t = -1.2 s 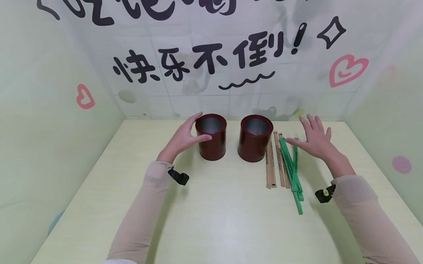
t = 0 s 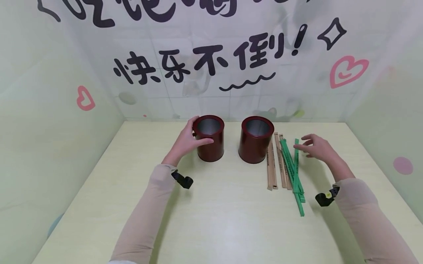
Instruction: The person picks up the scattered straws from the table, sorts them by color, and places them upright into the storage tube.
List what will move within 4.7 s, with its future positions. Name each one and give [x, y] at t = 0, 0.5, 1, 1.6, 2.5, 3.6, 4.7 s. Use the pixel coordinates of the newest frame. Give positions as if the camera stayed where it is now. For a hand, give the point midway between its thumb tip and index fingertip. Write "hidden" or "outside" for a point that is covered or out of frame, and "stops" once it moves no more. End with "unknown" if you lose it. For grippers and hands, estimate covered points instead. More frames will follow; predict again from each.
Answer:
green wrapped straw: [296, 166] [296, 165] [297, 162] [298, 146] [282, 114] [249, 103] [220, 125]
right hand: [291, 142] [290, 161] [290, 157] [292, 140] [275, 115] [240, 107] [233, 114]

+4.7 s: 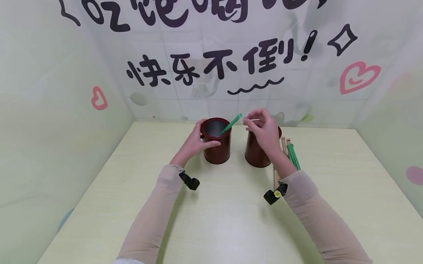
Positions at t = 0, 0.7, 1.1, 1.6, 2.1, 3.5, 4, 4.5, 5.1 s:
green wrapped straw: [300, 183] [300, 183] [300, 183] [300, 183] [300, 183] [303, 182] [301, 169] [300, 151] [282, 111]
right hand: [241, 117] [266, 121] [281, 128] [295, 143] [292, 165] [291, 173] [292, 159] [293, 139] [275, 110]

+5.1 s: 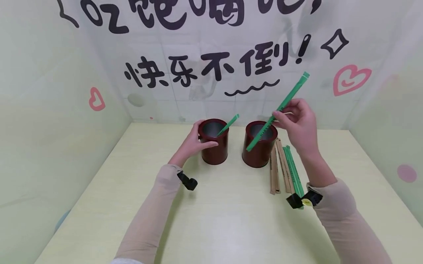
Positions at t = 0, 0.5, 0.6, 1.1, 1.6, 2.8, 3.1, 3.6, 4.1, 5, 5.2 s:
green wrapped straw: [278, 111] [251, 110] [245, 114] [217, 130] stops
green wrapped straw: [296, 174] [296, 174] [296, 174] [296, 174] [296, 174] [296, 174] [296, 174] [298, 173] [299, 167] [296, 139] [293, 131]
right hand: [271, 110] [242, 108] [237, 111] [240, 117] [268, 123] [290, 148] [288, 157] [292, 173] [294, 168] [288, 143] [285, 137]

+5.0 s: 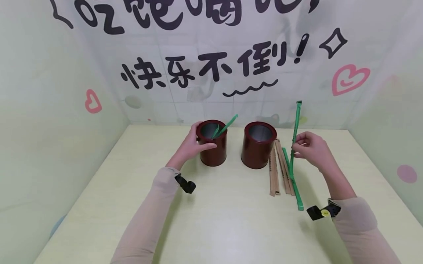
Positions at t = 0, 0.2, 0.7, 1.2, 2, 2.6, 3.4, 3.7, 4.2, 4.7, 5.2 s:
green wrapped straw: [295, 139] [292, 132] [268, 114] [237, 110] [219, 132] stops
green wrapped straw: [293, 179] [293, 179] [293, 179] [293, 179] [293, 179] [293, 179] [293, 179] [293, 179] [297, 175] [296, 161] [279, 136]
right hand: [287, 144] [284, 137] [257, 122] [226, 114] [249, 125] [282, 138] [286, 170] [286, 178] [289, 175] [290, 165] [274, 142]

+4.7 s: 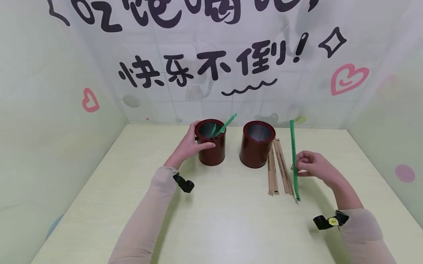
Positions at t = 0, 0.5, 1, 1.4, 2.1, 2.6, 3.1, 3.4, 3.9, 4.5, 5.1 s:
green wrapped straw: [295, 161] [278, 136] [256, 106] [239, 103] [208, 131] stops
right hand: [289, 164] [273, 141] [246, 114] [228, 109] [246, 113] [272, 122] [283, 130] [287, 133] [290, 137] [282, 154] [280, 168]

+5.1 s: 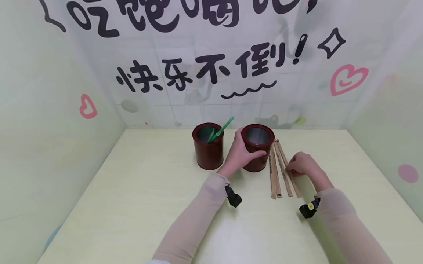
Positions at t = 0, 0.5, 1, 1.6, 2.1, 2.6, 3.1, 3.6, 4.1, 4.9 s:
brown paper-wrapped straw: [288, 169] [296, 142] [308, 109] [293, 103] [284, 107] [271, 135] stops
right hand: [282, 170] [287, 142] [292, 116] [278, 112] [269, 116] [265, 119] [271, 120] [279, 122] [287, 125] [288, 138]

